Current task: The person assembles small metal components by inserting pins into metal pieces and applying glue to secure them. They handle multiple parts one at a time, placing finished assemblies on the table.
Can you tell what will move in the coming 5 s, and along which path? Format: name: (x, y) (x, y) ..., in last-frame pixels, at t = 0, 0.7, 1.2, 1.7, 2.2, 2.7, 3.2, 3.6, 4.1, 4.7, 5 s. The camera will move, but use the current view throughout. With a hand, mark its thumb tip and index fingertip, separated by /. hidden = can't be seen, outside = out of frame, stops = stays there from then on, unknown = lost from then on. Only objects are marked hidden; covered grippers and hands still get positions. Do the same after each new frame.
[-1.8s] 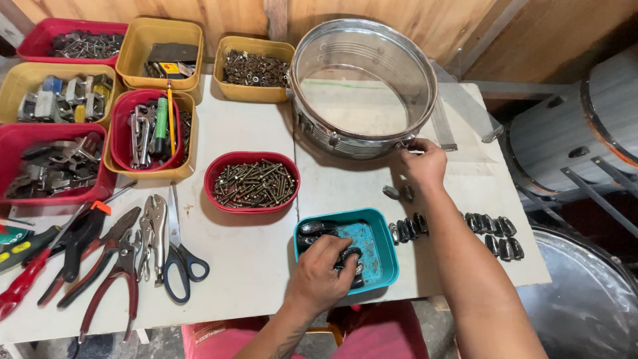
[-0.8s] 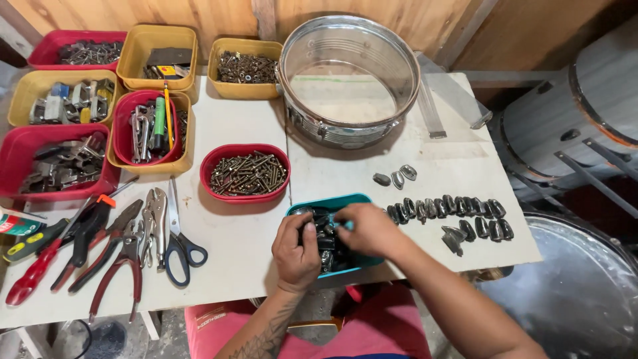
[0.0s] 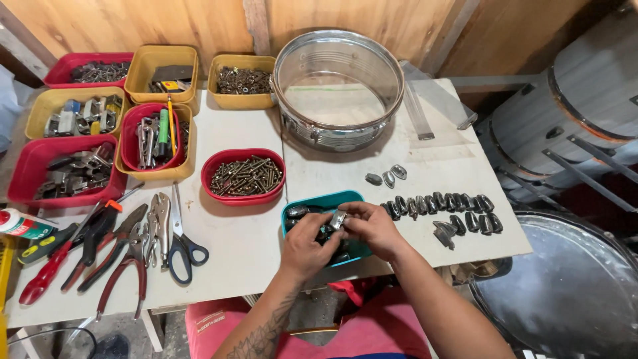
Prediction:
chrome drum lug: (338, 219) (421, 172) (413, 173) stops
dark chrome drum lug: hidden hidden hidden (338, 221) (413, 231) (420, 241) (425, 236) (430, 225) (437, 223) stops
dark chrome drum lug: hidden hidden hidden hidden hidden hidden hidden hidden hidden (383, 218) (429, 245)
left hand: (341, 231)/(333, 214) (328, 223)/(322, 210) (312, 218)/(316, 209) (320, 222)/(323, 213) (311, 219)/(315, 212) (314, 220)/(317, 212) (316, 220)/(319, 213) (316, 221)/(318, 213) (314, 219)/(315, 213) (319, 222)/(320, 213) (329, 226)/(331, 218)
right hand: (344, 221)/(340, 209) (418, 174)/(427, 168) (350, 220)/(344, 208) (343, 231)/(339, 213) (408, 237)/(414, 222) (417, 255)/(412, 248) (421, 251)/(421, 252) (426, 240)/(422, 236) (330, 252)/(334, 234) (375, 231)/(381, 212) (426, 257)/(421, 243)

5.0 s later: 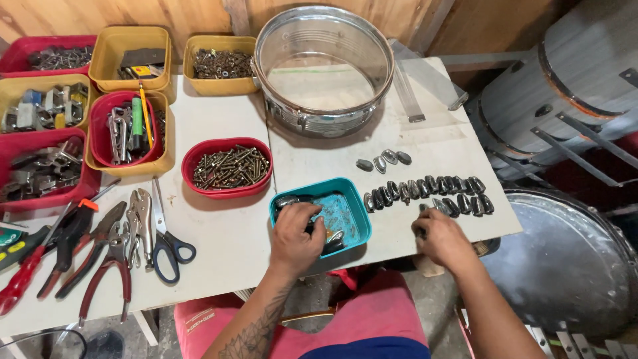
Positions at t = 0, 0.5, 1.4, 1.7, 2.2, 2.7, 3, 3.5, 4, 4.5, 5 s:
chrome drum lug: hidden hidden (339, 219) (366, 215) (407, 216) (421, 219) stops
dark chrome drum lug: hidden hidden hidden hidden hidden hidden hidden (343, 224) (382, 227) (405, 220) (412, 221)
left hand: (320, 218)/(321, 209) (318, 216)/(319, 211) (332, 222)/(331, 213) (324, 218)/(324, 210) (333, 238)/(337, 228) (328, 249)/(330, 232) (332, 246)/(335, 230) (339, 232)/(342, 204) (360, 236)/(362, 229) (312, 228)/(315, 218) (328, 237)/(338, 220)
right hand: (418, 242)/(413, 228) (343, 231)/(338, 236) (344, 224)/(340, 207) (363, 224)/(354, 206) (407, 233)/(400, 228) (367, 244)/(364, 241) (370, 248)/(365, 242) (368, 244)/(363, 234) (377, 223)/(379, 211) (397, 225)/(402, 217) (388, 233)/(393, 225)

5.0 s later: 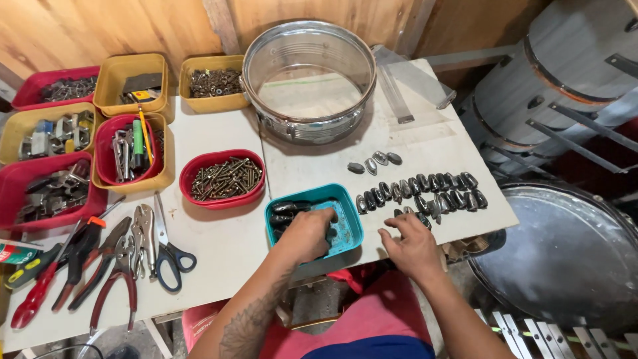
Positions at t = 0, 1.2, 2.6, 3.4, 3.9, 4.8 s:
chrome drum lug: hidden (339, 231) (346, 236) (344, 248) (340, 253) (351, 246)
left hand: (323, 240)/(332, 223) (327, 229)/(330, 215) (335, 250)/(339, 224) (328, 244)/(332, 237) (327, 244)/(327, 237) (325, 249)/(334, 244)
right hand: (381, 232)/(385, 224) (347, 228)/(342, 214) (350, 247)/(347, 220) (343, 255)/(354, 247) (340, 258)/(347, 252) (349, 257)/(361, 240)

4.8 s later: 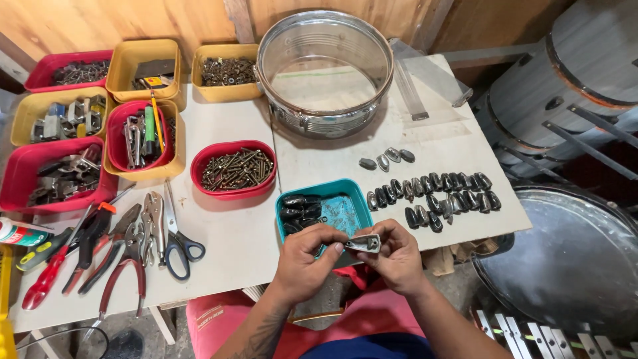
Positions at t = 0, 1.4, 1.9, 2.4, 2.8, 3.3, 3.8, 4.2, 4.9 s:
chrome drum lug: (364, 243) (336, 216) stops
left hand: (338, 245)/(347, 240) (325, 227)/(323, 223) (324, 230)/(322, 224) (323, 232)/(322, 226) (321, 232)/(319, 223) (323, 231)/(320, 229) (324, 230)/(325, 225) (323, 231)/(322, 228) (320, 233)/(315, 232)
right hand: (360, 254)/(373, 238) (341, 215)/(340, 210) stops

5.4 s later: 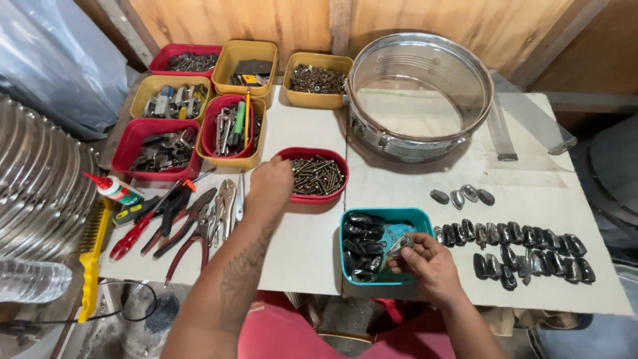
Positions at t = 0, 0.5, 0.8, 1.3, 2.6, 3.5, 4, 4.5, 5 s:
left hand: (281, 175)/(286, 177) (288, 170)/(293, 173) (288, 171)/(287, 178) (370, 250)/(369, 240) (377, 249)/(378, 243) (378, 254)/(375, 239) (380, 256)/(378, 240) (378, 244)/(372, 242) (377, 253)/(375, 241)
right hand: (404, 251)/(403, 241) (403, 251)/(402, 240) (404, 252)/(404, 238) (399, 258)/(402, 242) (394, 263)/(400, 245) stops

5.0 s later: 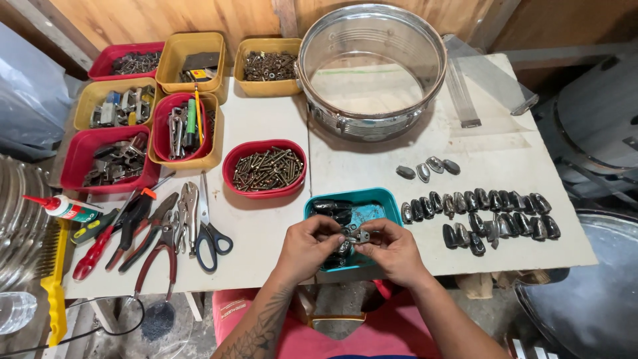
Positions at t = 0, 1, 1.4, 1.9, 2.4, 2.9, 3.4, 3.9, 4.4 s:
chrome drum lug: (357, 235) (359, 236) (358, 237) (355, 232) (359, 245) (364, 249) (358, 241) (339, 247) (341, 245)
left hand: (340, 239)/(338, 227) (341, 240)/(343, 241) (341, 233)/(337, 254) (348, 248)/(351, 248) (349, 233)/(353, 232) (344, 236)/(347, 235) (348, 246)/(340, 257) (326, 233)/(309, 262) (325, 245)/(316, 249)
right hand: (360, 248)/(364, 228) (358, 249)/(364, 231) (358, 250)/(362, 235) (364, 239)/(361, 220) (352, 271)/(355, 261) (360, 271)/(349, 241) (364, 243)/(355, 226) (335, 259)/(339, 243) (337, 257)/(342, 233)

